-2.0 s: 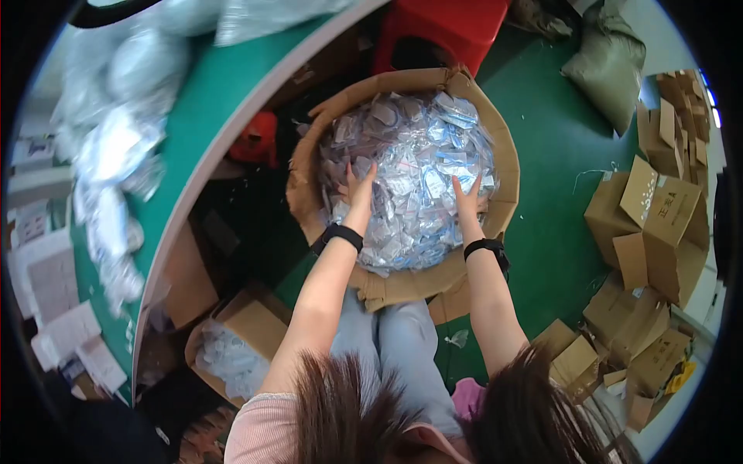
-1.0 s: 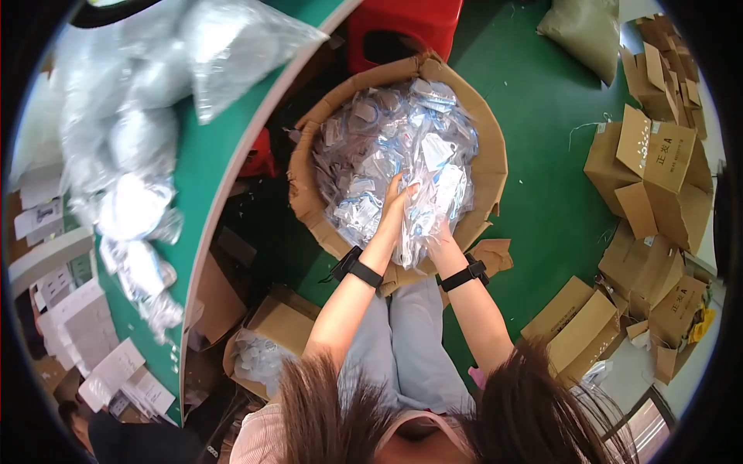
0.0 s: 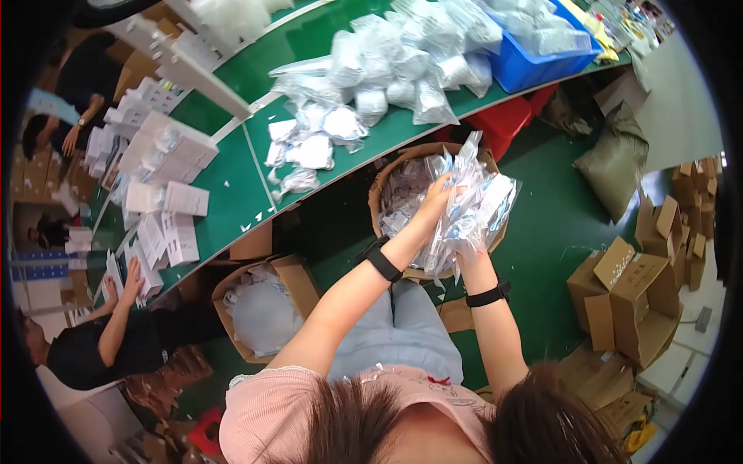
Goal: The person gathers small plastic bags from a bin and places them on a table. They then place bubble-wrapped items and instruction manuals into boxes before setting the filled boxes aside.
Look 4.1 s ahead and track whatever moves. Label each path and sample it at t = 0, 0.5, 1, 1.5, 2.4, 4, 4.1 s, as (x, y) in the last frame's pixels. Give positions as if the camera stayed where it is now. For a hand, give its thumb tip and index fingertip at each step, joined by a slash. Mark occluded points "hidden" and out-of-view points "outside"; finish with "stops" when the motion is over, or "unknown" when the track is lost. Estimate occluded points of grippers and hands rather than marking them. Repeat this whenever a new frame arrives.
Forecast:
bunch of small plastic bags: (470, 209) (296, 133) (299, 161) (285, 164) (262, 157) (251, 167) (251, 167)
white product box: hidden (154, 160) (154, 160) (154, 160) (154, 160) (194, 130) (191, 128)
white product box: hidden (178, 143) (178, 143) (178, 143) (178, 143) (191, 86) (191, 82)
left hand: (458, 189)/(457, 176) (243, 127)/(247, 114) (273, 141)/(256, 127) (246, 153)/(224, 141) (241, 190)/(237, 179) (107, 188)/(96, 188) (107, 195)/(96, 194)
right hand: (471, 197)/(458, 187) (272, 127)/(261, 126) (293, 144)/(294, 120) (284, 142)/(277, 113) (263, 109)/(253, 99) (164, 156)/(168, 116) (160, 149)/(166, 108)

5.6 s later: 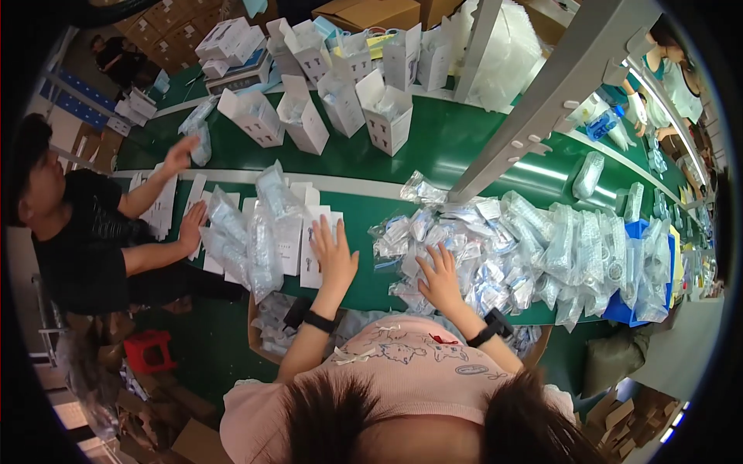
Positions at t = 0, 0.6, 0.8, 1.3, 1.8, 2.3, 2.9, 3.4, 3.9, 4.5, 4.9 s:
white product box: (319, 247) (342, 244) (342, 244) (334, 263) (304, 289) (328, 229) (328, 213) (334, 223) (325, 223) (330, 223) (355, 115)
bubble-wrapped handheld fan: (281, 195) (281, 195) (281, 195) (281, 195) (279, 200) (392, 157) (336, 212) (350, 232) (339, 232) (349, 228) (382, 115)
bubble-wrapped handheld fan: (264, 249) (264, 249) (264, 249) (264, 249) (264, 249) (264, 249) (264, 249) (264, 249) (264, 249) (264, 249) (314, 262)
small plastic accessory bag: (423, 190) (423, 190) (423, 190) (423, 190) (423, 190) (423, 190) (423, 190) (421, 193) (339, 226) (354, 232) hidden
left hand: (358, 252)/(338, 219) (359, 287)/(337, 254) (356, 277)/(327, 246) (351, 284)/(312, 248) (320, 307)/(289, 284) (347, 254)/(316, 232) (364, 236)/(325, 224) (350, 245)/(333, 230) (329, 225)/(324, 224) (268, 247)/(251, 227) (311, 277)/(311, 251)
right hand: (422, 280)/(420, 257) (407, 265)/(402, 244) (394, 269)/(388, 248) (360, 281)/(351, 243) (288, 202)/(270, 213) (387, 152)/(416, 111) (355, 224)/(349, 200) (428, 203)/(427, 184) (356, 237)/(353, 225) (356, 247)/(359, 208) (371, 139)/(390, 116)

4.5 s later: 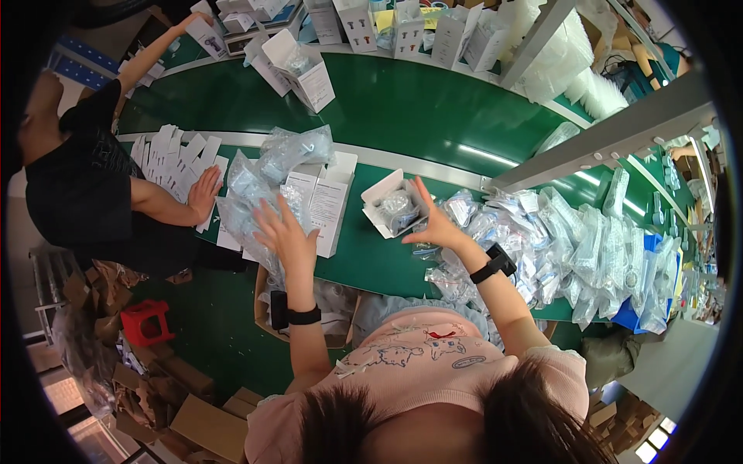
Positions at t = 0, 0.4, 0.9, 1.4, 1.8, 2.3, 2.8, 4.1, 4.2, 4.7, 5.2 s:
white product box: (395, 205) (425, 85) (421, 69) stops
white product box: (331, 206) (331, 206) (331, 206) (331, 206) (331, 206) (331, 206) (331, 206) (331, 206) (331, 206) (338, 191) (366, 196)
bubble-wrapped handheld fan: (397, 209) (439, 89) (426, 67) hidden hidden hidden hidden hidden hidden hidden hidden
bubble-wrapped handheld fan: (290, 220) (354, 243) (408, 241) (399, 248) stops
bubble-wrapped handheld fan: (558, 139) (558, 139) (558, 139) (558, 139) (525, 131) (620, 254) (625, 256) (604, 247) (604, 247) hidden hidden
bubble-wrapped handheld fan: hidden hidden hidden hidden (605, 181) (605, 181) (605, 181) (636, 246) (636, 248) (592, 246) (578, 240)
left hand: (299, 224)/(281, 201) (347, 259)/(350, 230) (406, 249)/(410, 233) (346, 209)/(333, 178) (364, 223)/(354, 192) (478, 256)/(489, 237) (571, 220)/(575, 200) (562, 260)/(566, 232) (545, 254)/(548, 225) (347, 215)/(330, 184) (380, 236)/(334, 192)
right hand: (403, 229)/(409, 187) (425, 114)/(444, 92) (425, 118)/(449, 94) (568, 177)/(569, 172) (526, 140)/(533, 123) (606, 244)/(620, 246) (604, 261)/(626, 245) (613, 256)/(628, 236) (614, 256)/(630, 237) (568, 256)/(579, 238) (378, 212)/(381, 161)

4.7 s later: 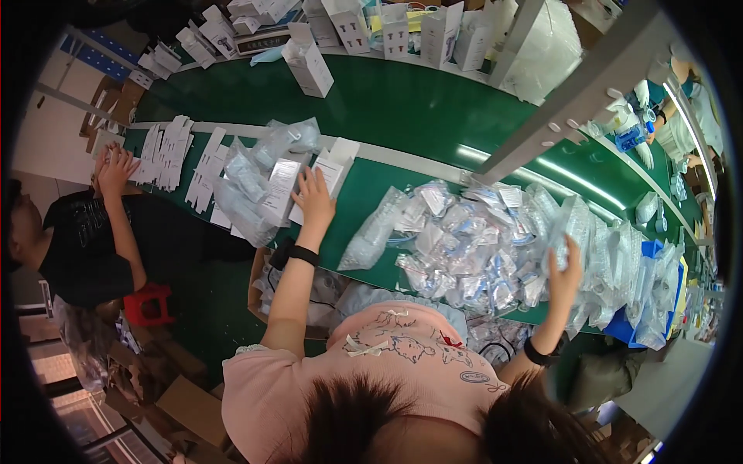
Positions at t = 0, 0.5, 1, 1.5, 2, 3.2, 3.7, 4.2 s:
white product box: (326, 177) (331, 174) (282, 202) (329, 173) (340, 144) (339, 174) (332, 167) (343, 143)
bubble-wrapped handheld fan: (569, 238) (544, 224) hidden hidden hidden hidden hidden hidden
bubble-wrapped handheld fan: (287, 142) (287, 142) (287, 141) (375, 97) (355, 169) hidden (360, 184) (378, 163)
small plastic accessory bag: hidden hidden hidden hidden hidden (354, 178) (362, 181) (379, 171)
left hand: (333, 201)/(318, 170) (350, 215)/(311, 171) (318, 231)/(269, 206) (351, 206)/(315, 170) (380, 190)/(338, 162) (344, 175)/(338, 173) (346, 172)/(342, 170) (340, 167)/(328, 151)
right hand: (548, 253)/(562, 235) (348, 191)/(359, 148) (302, 148)/(287, 136) (418, 98)/(413, 78) (362, 162)/(355, 139) (369, 182)/(366, 171) (366, 211)/(357, 194) (375, 188)/(393, 140)

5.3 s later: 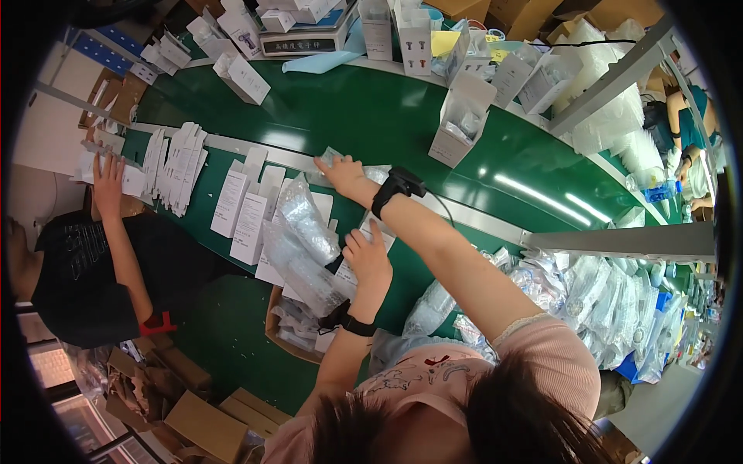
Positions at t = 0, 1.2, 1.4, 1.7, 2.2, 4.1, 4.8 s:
white product box: (363, 249) (436, 258) (442, 242) (441, 230) (413, 251) (455, 190) (501, 68)
bubble-wrapped handheld fan: (354, 172) (522, 224) (509, 225) (444, 235) (416, 254) (451, 189) (497, 69)
left hand: (382, 254)/(371, 219) (441, 270)/(416, 231) (447, 266)/(415, 234) (451, 254)/(418, 234) (419, 269)/(385, 240) (432, 204)/(417, 188) (360, 266)/(338, 249)
right hand: (336, 185)/(318, 155) (551, 231)/(568, 215) (513, 227)/(548, 211) (471, 249)/(479, 226) (492, 259)/(493, 238) (444, 224)/(461, 168) (474, 81)/(510, 77)

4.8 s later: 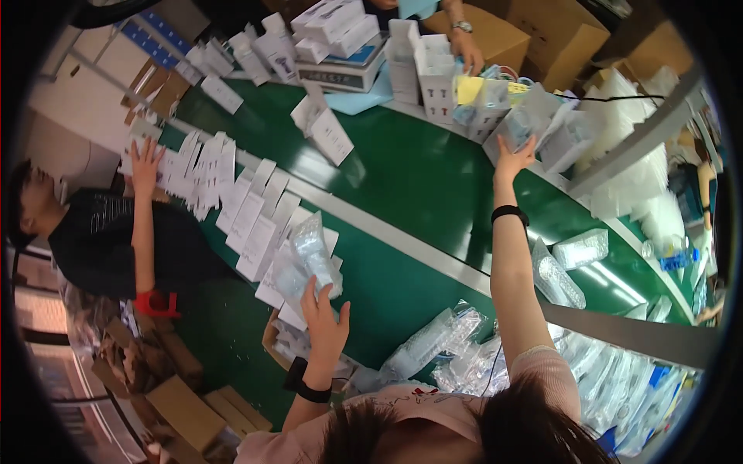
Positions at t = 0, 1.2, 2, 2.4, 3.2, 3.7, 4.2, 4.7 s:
white product box: (525, 125) (496, 139) hidden hidden hidden hidden hidden hidden
white product box: (311, 296) (311, 296) (370, 310) (352, 300) (346, 304) stops
bubble-wrapped handheld fan: (315, 253) (404, 262) (418, 282) (418, 282) (418, 282) (418, 282) (434, 291) (507, 422)
bubble-wrapped handheld fan: (295, 284) (365, 324) (376, 386) (376, 386) (393, 320) (397, 317) (404, 349) (458, 363)
bubble-wrapped handheld fan: (555, 278) (555, 278) (555, 278) (555, 278) (468, 223) (435, 232) (441, 255) (515, 378)
left hand: (352, 305)/(333, 286) (368, 303)/(359, 279) (361, 345)/(337, 301) (347, 300)/(330, 260) (400, 350)/(393, 318) (397, 313)/(389, 287) (390, 327)/(387, 295) (445, 332)/(443, 296)
right hand: (498, 136)/(534, 134) (411, 282)/(433, 252) (406, 367)/(438, 327) (391, 339)/(404, 309) (473, 250)/(485, 216) (404, 269)/(430, 228) (436, 272)/(464, 231) (509, 442)/(516, 404)

